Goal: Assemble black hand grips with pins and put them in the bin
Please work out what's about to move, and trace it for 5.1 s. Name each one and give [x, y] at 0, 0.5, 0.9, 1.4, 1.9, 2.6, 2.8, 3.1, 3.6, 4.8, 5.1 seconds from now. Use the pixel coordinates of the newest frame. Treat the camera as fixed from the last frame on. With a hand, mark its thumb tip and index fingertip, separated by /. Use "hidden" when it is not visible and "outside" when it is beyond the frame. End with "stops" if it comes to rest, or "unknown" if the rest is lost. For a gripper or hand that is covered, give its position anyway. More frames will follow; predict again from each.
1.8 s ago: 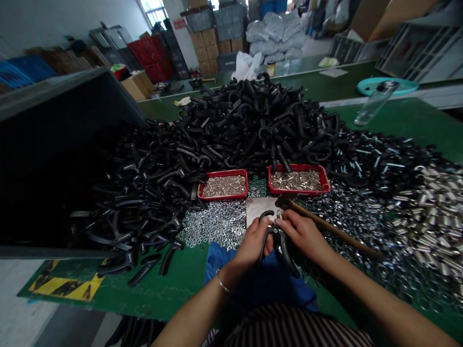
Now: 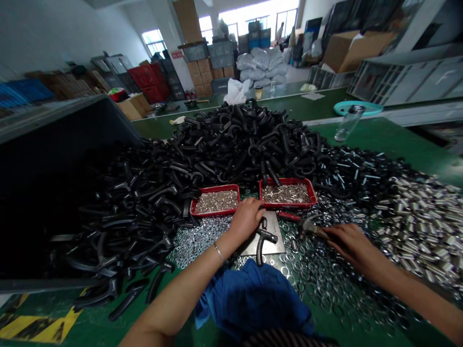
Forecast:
wooden-handled hammer: [346, 246] [343, 244] [341, 243] [341, 243] [341, 243] [341, 243] [341, 243] [345, 246] [348, 257] [365, 254] [356, 253]
left hand: [267, 211]/[267, 205] [275, 191]/[275, 193] [249, 194]/[246, 196] [242, 229]/[245, 228] [255, 228]/[255, 229] [259, 228]/[259, 230] [258, 227]/[257, 229] [258, 228]/[258, 230] [264, 247]/[264, 232] [255, 237]/[252, 224] [258, 239]/[255, 227]
right hand: [332, 239]/[324, 228] [285, 196]/[285, 196] [285, 197]/[285, 198] [284, 195]/[285, 195] [283, 210]/[283, 210] [266, 216]/[268, 218] [266, 218]/[268, 219] [317, 230]/[321, 228] [317, 234]/[320, 236] [326, 221]/[329, 223] [294, 220]/[295, 220]

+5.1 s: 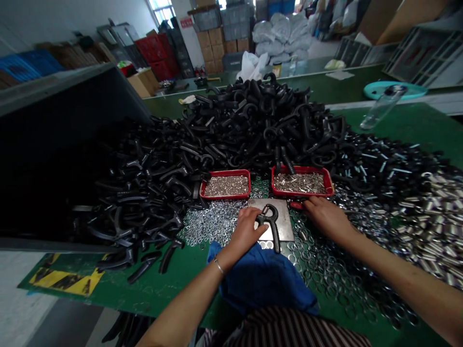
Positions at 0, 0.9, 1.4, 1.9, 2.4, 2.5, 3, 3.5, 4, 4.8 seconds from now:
wooden-handled hammer: [379, 249] [357, 244] stops
red-handled tool: [298, 206] [280, 198] [281, 181] [294, 210] stops
left hand: [266, 226]/[264, 214] [263, 228]/[260, 213] [263, 229]/[261, 213] [226, 186]/[227, 187] [223, 182]/[223, 184] [224, 182]/[223, 184] [216, 185]/[216, 185] [247, 217]/[248, 217] [262, 217]/[260, 218] [264, 221]/[265, 221]
right hand: [306, 210]/[305, 210] [274, 200]/[275, 200] [278, 180]/[275, 185] [283, 190]/[284, 191] [234, 187]/[235, 187] [233, 187]/[234, 186] [266, 204]/[270, 206] [266, 218]/[266, 219] stops

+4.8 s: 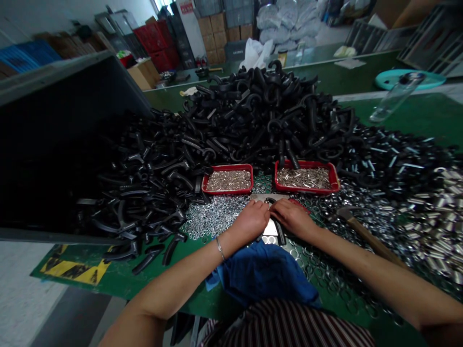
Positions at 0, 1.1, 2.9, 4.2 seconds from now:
black hand grip: [274, 220] [265, 219] stops
wooden-handled hammer: [373, 241] [373, 241] hidden [305, 229]
left hand: [267, 216]/[268, 215] [251, 215]/[255, 209] [227, 181]/[227, 182] [247, 195]/[250, 192]

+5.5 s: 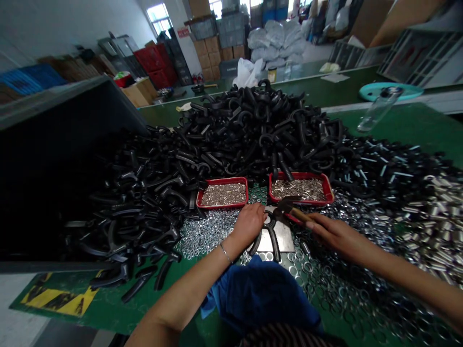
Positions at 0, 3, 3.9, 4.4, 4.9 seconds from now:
black hand grip: [267, 231] [169, 290] stops
wooden-handled hammer: [333, 234] [395, 253] stops
left hand: [266, 217]/[264, 213] [205, 236]/[201, 235] [282, 227]/[280, 224] [282, 230]/[279, 229] [277, 238]/[277, 234]

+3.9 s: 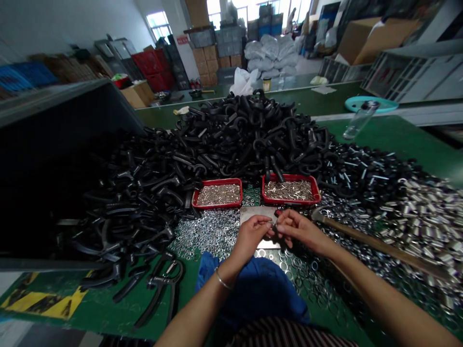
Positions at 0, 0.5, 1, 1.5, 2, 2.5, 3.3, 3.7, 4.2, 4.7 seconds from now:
black grip handle piece: hidden hidden hidden hidden hidden [167, 204] [252, 232] [262, 248] [252, 233] [259, 229]
shiny metal sleeve: [275, 224] [274, 227] [273, 231] [273, 219] [282, 216] [286, 220] [267, 222] [267, 223] [246, 210] [251, 214]
left hand: [274, 223]/[272, 221] [273, 225]/[271, 226] [269, 232]/[268, 229] [253, 230]/[256, 220] [177, 190]/[164, 180] [163, 203]/[155, 190] [252, 222]/[253, 220] [269, 231]/[272, 234] [255, 211]/[255, 216] [259, 214]/[262, 216]
right hand: [279, 226]/[280, 224] [279, 226]/[279, 224] [274, 229]/[271, 225] [275, 223]/[272, 214] [282, 218]/[281, 213] [288, 222]/[286, 218] [268, 224]/[269, 219] [274, 222]/[271, 219] [294, 240]/[297, 246] [269, 221]/[266, 224]

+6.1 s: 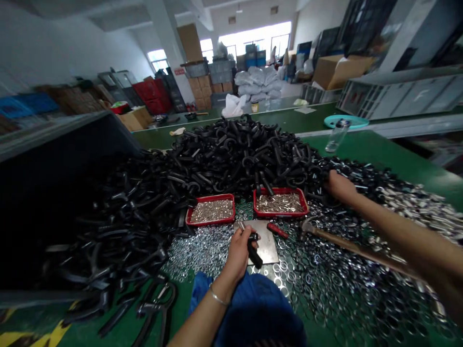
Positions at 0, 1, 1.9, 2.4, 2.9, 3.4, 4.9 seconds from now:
wooden-handled hammer: [356, 250] [356, 250] [356, 250] [356, 250] [356, 250] [354, 249] [321, 273]
shiny metal sleeve: [242, 227] [240, 227] [243, 232] [244, 232] [253, 232] [261, 232] [261, 232]
small black cylindrical piece: hidden [266, 241] [253, 243] [254, 245] hidden hidden [269, 243]
left hand: [250, 226]/[253, 232] [249, 226]/[252, 231] [249, 234]/[248, 240] [249, 230]/[250, 233] [261, 237]/[259, 238] [266, 202]/[266, 205] [268, 198]/[269, 199]

